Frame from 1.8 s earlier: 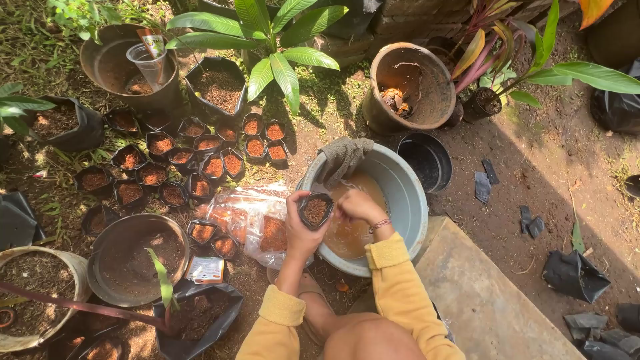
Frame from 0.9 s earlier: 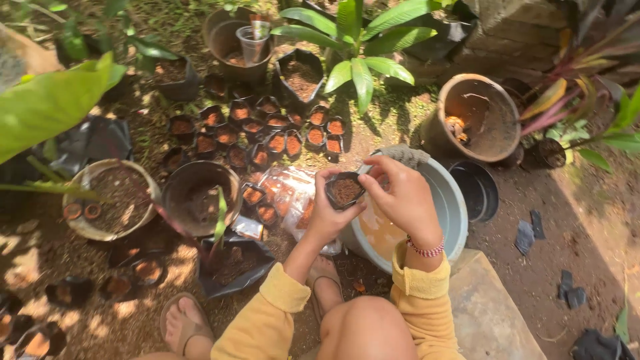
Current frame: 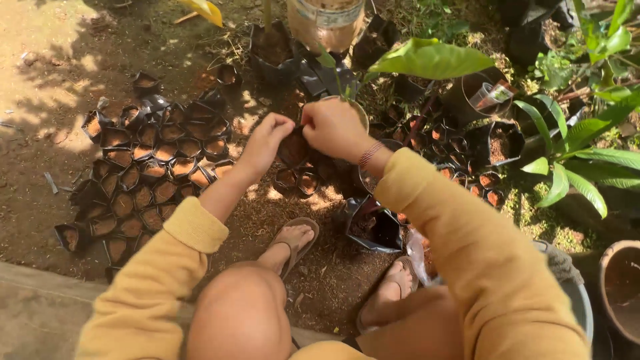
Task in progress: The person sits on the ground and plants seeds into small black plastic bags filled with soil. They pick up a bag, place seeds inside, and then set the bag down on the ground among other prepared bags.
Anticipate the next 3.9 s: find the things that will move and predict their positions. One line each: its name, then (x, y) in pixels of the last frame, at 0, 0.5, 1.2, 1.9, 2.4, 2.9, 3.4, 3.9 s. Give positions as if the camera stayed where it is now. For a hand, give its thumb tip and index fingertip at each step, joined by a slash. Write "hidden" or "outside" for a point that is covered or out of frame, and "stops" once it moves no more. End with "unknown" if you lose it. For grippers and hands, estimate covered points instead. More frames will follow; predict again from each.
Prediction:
small black soil-filled bag: (294, 146) (265, 197) (264, 194) (264, 186) (277, 149) (276, 154) stops
left hand: (292, 125)/(293, 125) (261, 198)/(262, 195) (262, 200)/(255, 194) (258, 192)/(255, 186) (273, 157)/(269, 150) (258, 176)/(252, 168) (254, 179)/(252, 178) (236, 190)/(236, 194)
right hand: (310, 127)/(306, 128) (270, 197)/(274, 193) (275, 194)/(280, 195) (277, 197)/(273, 191) (290, 155)/(283, 149) (291, 163)/(286, 157) (283, 170)/(277, 164) (268, 179)/(261, 174)

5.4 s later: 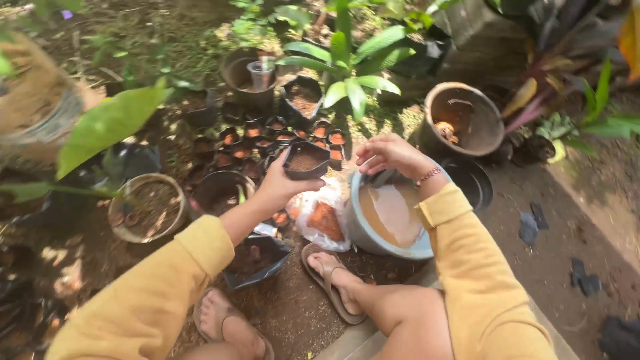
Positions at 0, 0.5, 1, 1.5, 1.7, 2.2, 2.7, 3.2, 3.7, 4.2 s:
small black soil-filled bag: (306, 161) (351, 166) (361, 171) (361, 176) stops
left hand: (327, 190)/(313, 154) (354, 186)/(347, 164) (367, 196)/(359, 164) (368, 198)/(364, 168) (367, 197)/(362, 167) (365, 200)/(363, 171) stops
right hand: (367, 144)/(361, 154) (373, 201)/(370, 204) (387, 190)/(385, 199) (375, 154)/(370, 167) (387, 149)/(379, 161) (380, 211)/(380, 217) (392, 162)/(388, 175) (392, 155)/(383, 165) (384, 210)/(385, 219) (379, 155)/(372, 168)

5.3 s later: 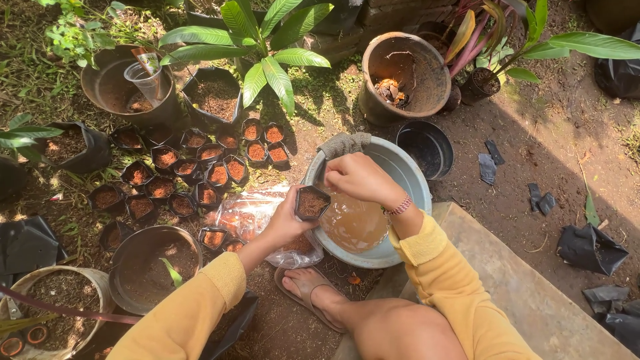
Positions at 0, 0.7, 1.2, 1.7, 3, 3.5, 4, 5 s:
right hand: (332, 176)/(330, 190) (342, 177)/(333, 183) (347, 186)/(348, 197) (320, 193)/(303, 196) (325, 175)/(322, 190) (329, 170)/(309, 171) (338, 216)/(341, 218) (325, 176)/(311, 179)

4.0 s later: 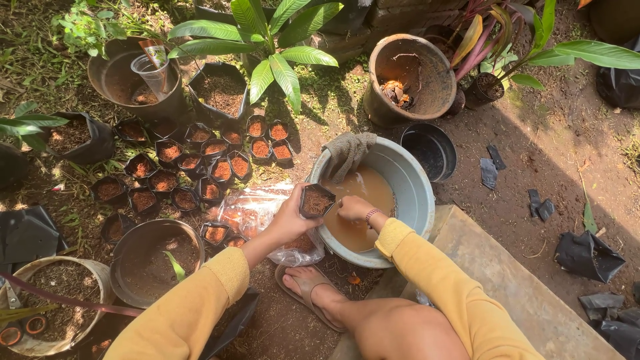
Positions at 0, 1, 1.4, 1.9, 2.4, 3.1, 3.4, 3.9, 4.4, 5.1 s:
small black soil-filled bag: (317, 201) (317, 202) (316, 203) (316, 203) (315, 204) (317, 202) (317, 204) (317, 203) (315, 202) (304, 207)
right hand: (338, 216)/(341, 218) (332, 174)/(318, 177) (343, 212)/(345, 214) (344, 170)/(340, 183) (321, 186)/(313, 194) (344, 219)/(348, 225) (343, 176)/(342, 189) (326, 175)/(313, 171) (343, 214)/(345, 215) (311, 205)/(297, 198)

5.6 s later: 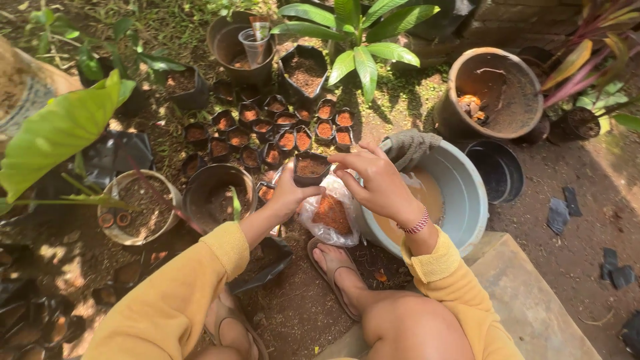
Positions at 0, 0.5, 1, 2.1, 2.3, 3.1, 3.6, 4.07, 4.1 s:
small black soil-filled bag: (310, 169) (117, 226) (79, 318) (114, 342) (114, 342) (114, 342) (114, 342) hidden hidden
small black soil-filled bag: hidden hidden outside outside outside (40, 329) (215, 203) (340, 178) (343, 178)
left hand: (325, 195)/(310, 165) (146, 220)/(128, 209) (63, 311)/(75, 306) outside outside (29, 336)/(32, 335) (204, 203)/(196, 201) (328, 158)/(327, 150) (332, 156)/(331, 147)
right hand: (342, 172)/(330, 159) (252, 233)/(239, 223) (180, 287)/(166, 280) (151, 351)/(136, 344) (151, 357)/(140, 349) (45, 326)/(50, 314) (234, 214)/(234, 212) (368, 190)/(362, 187) (374, 191)/(368, 188)

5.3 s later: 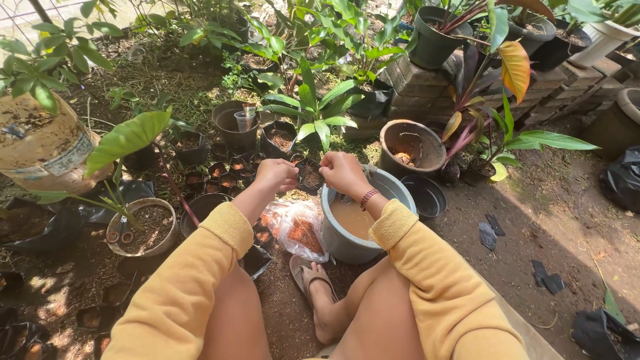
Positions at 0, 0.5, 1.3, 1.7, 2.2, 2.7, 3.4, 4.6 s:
small black soil-filled bag: (310, 177) (287, 172) (307, 177) (302, 181) (304, 182) (302, 179) (304, 174) (307, 170)
left hand: (297, 170)/(294, 167) (271, 161)/(274, 157) (294, 173)/(297, 171) (288, 170)/(292, 173) (294, 177)/(291, 173) (286, 173)/(287, 173) (287, 160)/(290, 166) (289, 141)/(298, 159)
right hand: (321, 173)/(321, 174) (306, 171)/(306, 171) (320, 170)/(319, 168) (318, 175)/(317, 172) (319, 171)/(318, 176) (321, 176)/(318, 173) (318, 169)/(319, 169) (329, 153)/(325, 157)

